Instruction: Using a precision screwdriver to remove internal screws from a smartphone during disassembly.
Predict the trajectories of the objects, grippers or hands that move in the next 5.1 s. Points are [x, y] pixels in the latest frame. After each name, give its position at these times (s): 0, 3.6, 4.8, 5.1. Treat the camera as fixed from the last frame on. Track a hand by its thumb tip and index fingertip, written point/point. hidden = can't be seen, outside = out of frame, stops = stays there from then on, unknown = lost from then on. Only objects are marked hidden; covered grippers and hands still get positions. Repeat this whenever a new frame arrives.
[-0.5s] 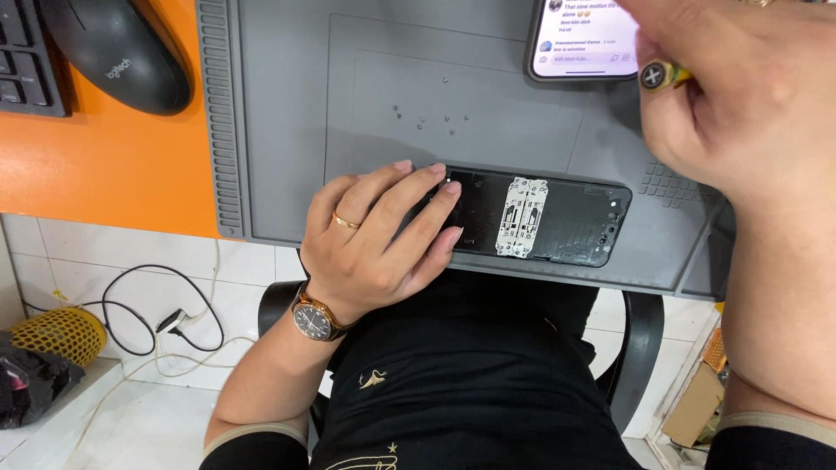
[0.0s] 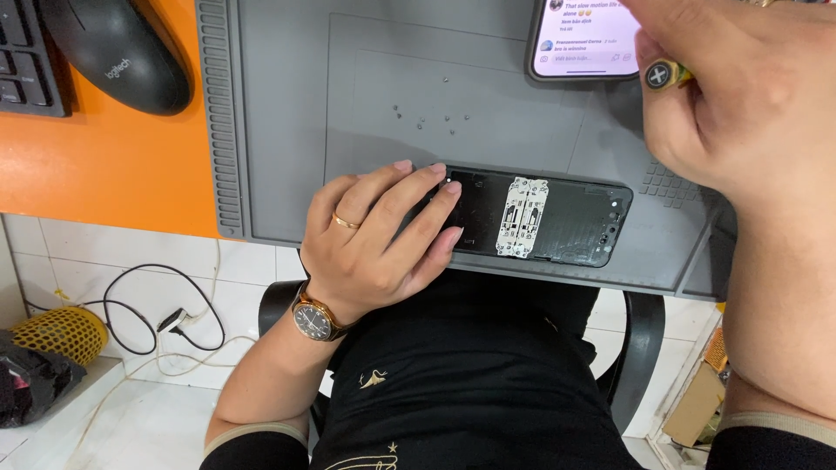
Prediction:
yellow precision screwdriver: [678, 74] [802, 2] [766, 30] [765, 35]
right hand: [695, 69]/[634, 25] outside/[788, 43] outside/[778, 72] outside/[776, 74]

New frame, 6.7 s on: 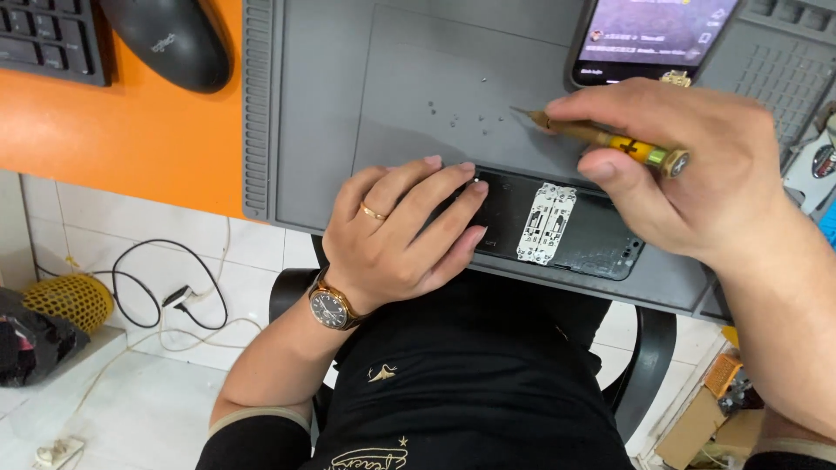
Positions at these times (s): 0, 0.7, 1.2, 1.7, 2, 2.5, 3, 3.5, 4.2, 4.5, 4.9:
yellow precision screwdriver: [611, 141] [599, 188] [564, 250] [567, 256] [569, 258] [568, 257] [563, 258] [559, 259] [557, 252] [565, 245] [580, 236]
left hand: [476, 224]/[481, 186] [471, 225]/[475, 190] [481, 214]/[469, 196] [477, 212]/[472, 212] [477, 213]/[470, 214] [477, 215]/[471, 215] [479, 209]/[474, 212] [479, 212]/[475, 214] [504, 234]/[484, 201] [505, 237]/[484, 199] [503, 230]/[485, 195]
right hand: [592, 159]/[562, 112] [575, 218]/[540, 164] [550, 283]/[516, 230] [556, 291]/[516, 244] [556, 293]/[516, 244] [551, 290]/[515, 242] [545, 288]/[512, 243] [540, 290]/[509, 243] [535, 276]/[510, 234] [540, 268]/[515, 228] [550, 255]/[529, 221]

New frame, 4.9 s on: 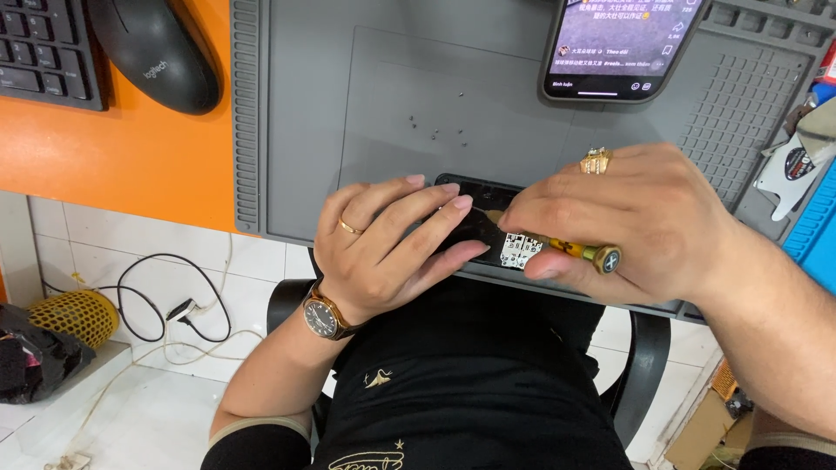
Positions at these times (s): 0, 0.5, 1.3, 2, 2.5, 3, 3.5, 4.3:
yellow precision screwdriver: [554, 240] [561, 235] [564, 234] [564, 233] [564, 233] [566, 234] [565, 232] [583, 224]
right hand: [525, 260]/[507, 227] [531, 256]/[516, 220] [530, 253]/[522, 222] [528, 252]/[524, 222] [531, 252]/[525, 221] [533, 252]/[526, 220] [535, 251]/[527, 220] [542, 244]/[538, 210]

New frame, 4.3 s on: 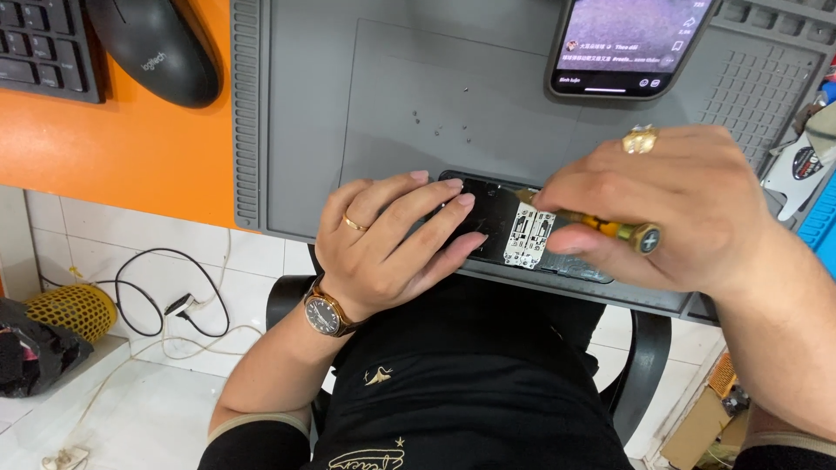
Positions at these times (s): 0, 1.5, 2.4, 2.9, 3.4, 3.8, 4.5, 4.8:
yellow precision screwdriver: [590, 222] [563, 209] [538, 216] [581, 215] [542, 217] [611, 200] [701, 179] [701, 152]
left hand: [482, 229]/[467, 201] [472, 233]/[459, 202] [464, 236]/[453, 206] [466, 236]/[458, 206] [467, 236]/[458, 207] [466, 236]/[457, 206] [469, 237]/[460, 207] [474, 237]/[466, 205]
right hand: [548, 243]/[545, 208] [600, 200]/[568, 228] [557, 221]/[620, 274] [585, 216]/[599, 261] [525, 218]/[602, 273] [529, 200]/[593, 278] [645, 173]/[659, 153] unknown

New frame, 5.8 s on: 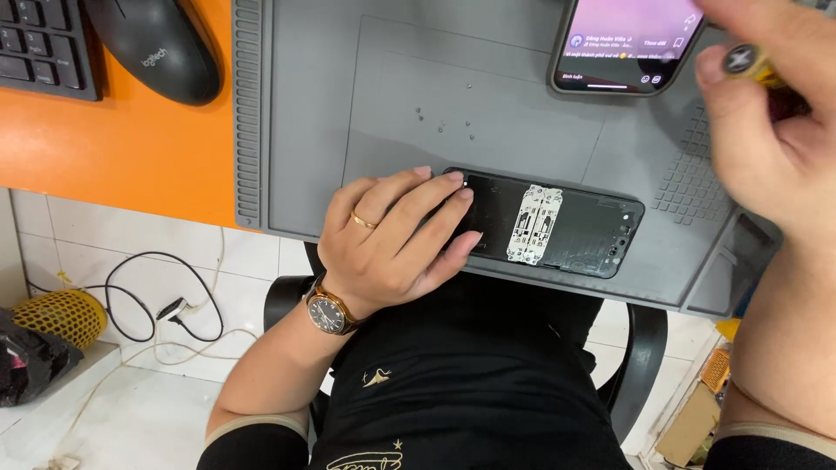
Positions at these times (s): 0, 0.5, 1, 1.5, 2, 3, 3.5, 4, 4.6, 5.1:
yellow precision screwdriver: [765, 72] [687, 103] [679, 106] [672, 107] [671, 108] [676, 130] [613, 175] [573, 180] [553, 184] [552, 238]
right hand: [711, 56]/outside [691, 82]/[640, 29] [684, 83]/[632, 47] [686, 89]/[628, 53] [679, 86]/[628, 56] [636, 109]/[616, 89] [571, 182]/[570, 165] [545, 188]/[529, 160] [529, 194]/[511, 163] [531, 252]/[504, 222]

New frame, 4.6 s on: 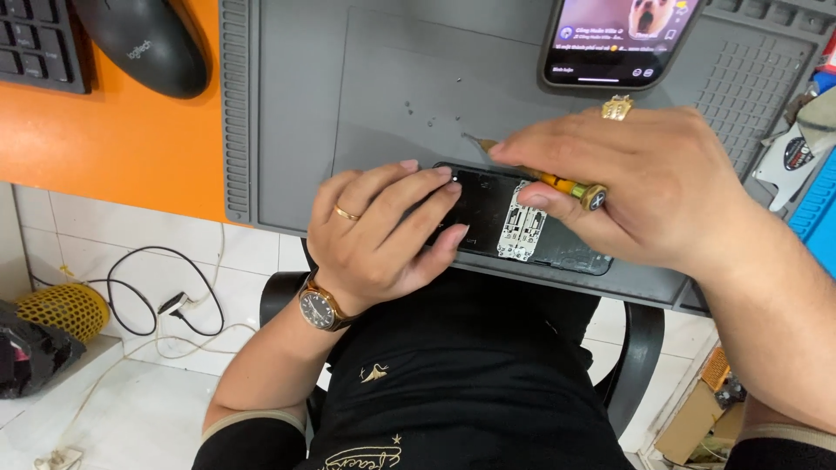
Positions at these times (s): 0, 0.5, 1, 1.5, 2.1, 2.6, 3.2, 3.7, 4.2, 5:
yellow precision screwdriver: [546, 178] [543, 233] [537, 244] [538, 248] [539, 248] [539, 248] [536, 247] [533, 248] [536, 248] [567, 241]
left hand: [459, 222]/[455, 189] [470, 214]/[446, 187] [458, 198]/[452, 198] [464, 203]/[450, 207] [469, 208]/[452, 200] [461, 201]/[452, 205] [460, 200]/[453, 204] [461, 201]/[452, 205] [471, 212]/[455, 197] [477, 217]/[454, 185]
right hand: [521, 188]/[503, 157] [522, 247]/[495, 216] [509, 260]/[488, 227] [509, 262]/[489, 235] [510, 261]/[488, 232] [511, 263]/[489, 232] [506, 260]/[488, 232] [503, 260]/[485, 232] [506, 261]/[488, 231] [552, 239]/[515, 227]

